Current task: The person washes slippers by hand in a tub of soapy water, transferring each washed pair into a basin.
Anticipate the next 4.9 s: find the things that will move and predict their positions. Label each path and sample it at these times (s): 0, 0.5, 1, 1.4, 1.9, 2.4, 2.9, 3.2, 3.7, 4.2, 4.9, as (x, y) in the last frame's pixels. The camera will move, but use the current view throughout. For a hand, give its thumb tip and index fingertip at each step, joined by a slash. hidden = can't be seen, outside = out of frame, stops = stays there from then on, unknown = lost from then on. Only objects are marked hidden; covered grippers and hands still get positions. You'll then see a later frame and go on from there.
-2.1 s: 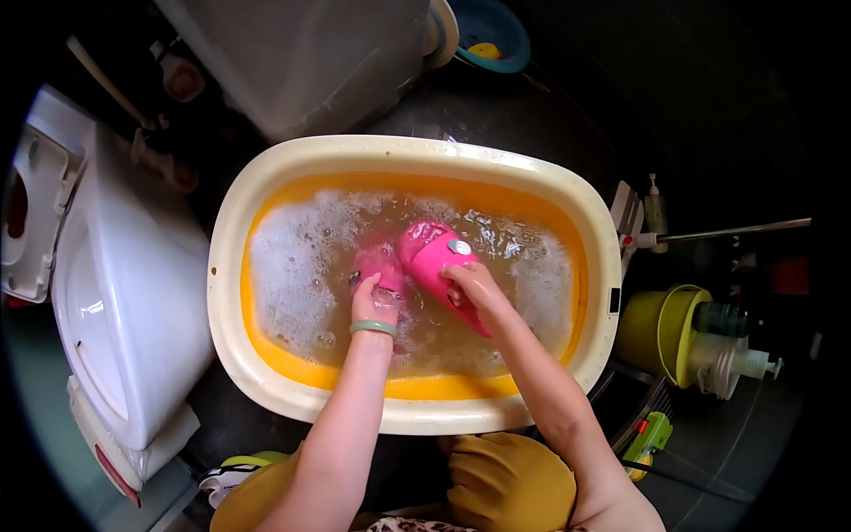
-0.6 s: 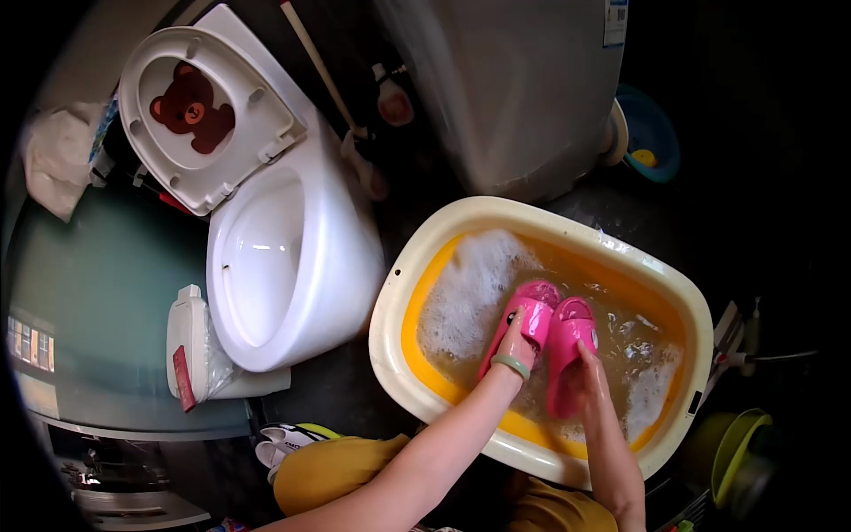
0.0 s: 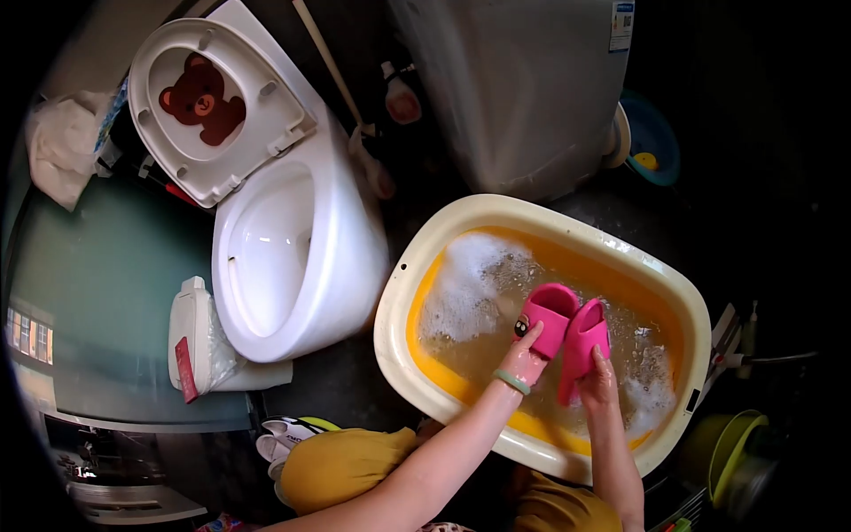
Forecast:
pink slipper with black charm: (544, 325) (538, 347) (530, 323) (564, 298) (539, 324) (523, 347) (522, 344) (535, 316) (549, 318) (529, 347) (536, 324)
pink slipper with white charm: (585, 346) (574, 361) (576, 341) (613, 317) (584, 354) (563, 365) (568, 350) (591, 322) (585, 346) (570, 361) (582, 341)
left hand: (526, 303)/(533, 295) (524, 320)/(524, 327) (528, 301)/(534, 296) (531, 264)/(556, 249) (528, 299)/(533, 290) (528, 318)/(527, 320) (518, 305)/(526, 302) (520, 294)/(530, 283) (532, 296)/(546, 288) (523, 318)/(526, 318) (526, 294)/(539, 291)
right hand: (587, 328)/(579, 317) (565, 341)/(568, 334) (570, 320)/(563, 315) (634, 307)/(615, 279) (592, 326)/(583, 319) (557, 338)/(552, 340) (562, 325)/(555, 324) (607, 308)/(595, 292) (605, 319)/(594, 310) (559, 337)/(557, 335) (595, 315)/(583, 303)

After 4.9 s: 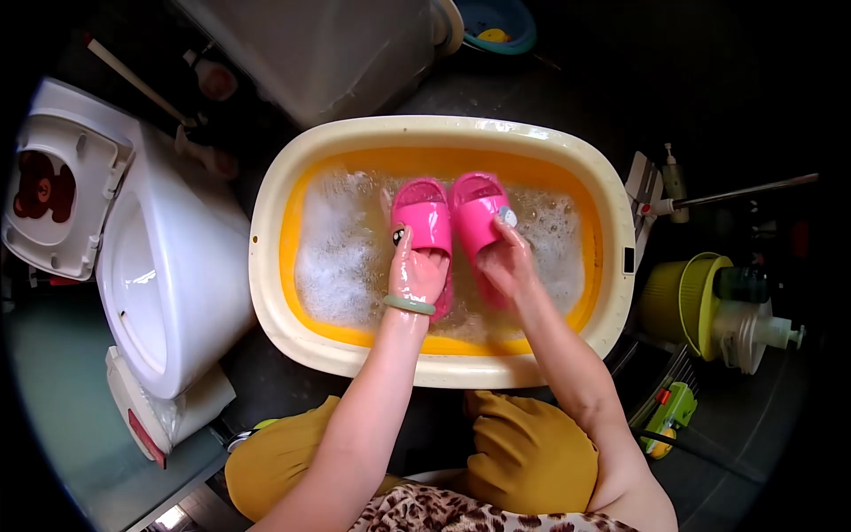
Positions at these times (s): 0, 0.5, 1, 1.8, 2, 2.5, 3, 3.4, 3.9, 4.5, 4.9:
pink slipper with black charm: (422, 231) (419, 193) (416, 248) (423, 241) (414, 217) (402, 164) (313, 176) (262, 212) (315, 161) (135, 267) (209, 491)
pink slipper with white charm: (483, 230) (509, 191) (475, 251) (480, 244) (485, 216) (564, 147) (479, 150) (436, 148) (381, 66) (143, 242) (244, 481)
left hand: (395, 205)/(413, 195) (376, 178)/(407, 144) (404, 216)/(411, 212) (422, 209)/(426, 209) (407, 198)/(409, 189) (313, 136)/(355, 84) (246, 181)/(278, 131) (193, 209)/(233, 134) (235, 157)/(315, 102) (94, 298)/(108, 218) (190, 500)/(181, 477)
right hand: (486, 198)/(470, 190) (541, 171)/(510, 145) (472, 218)/(465, 213) (471, 208)/(463, 205) (480, 193)/(469, 176) (592, 132)/(540, 49) (480, 129)/(458, 75) (421, 143)/(387, 79) (429, 115)/(382, 141) (309, 245)/(285, 225) (250, 280)/(232, 254)

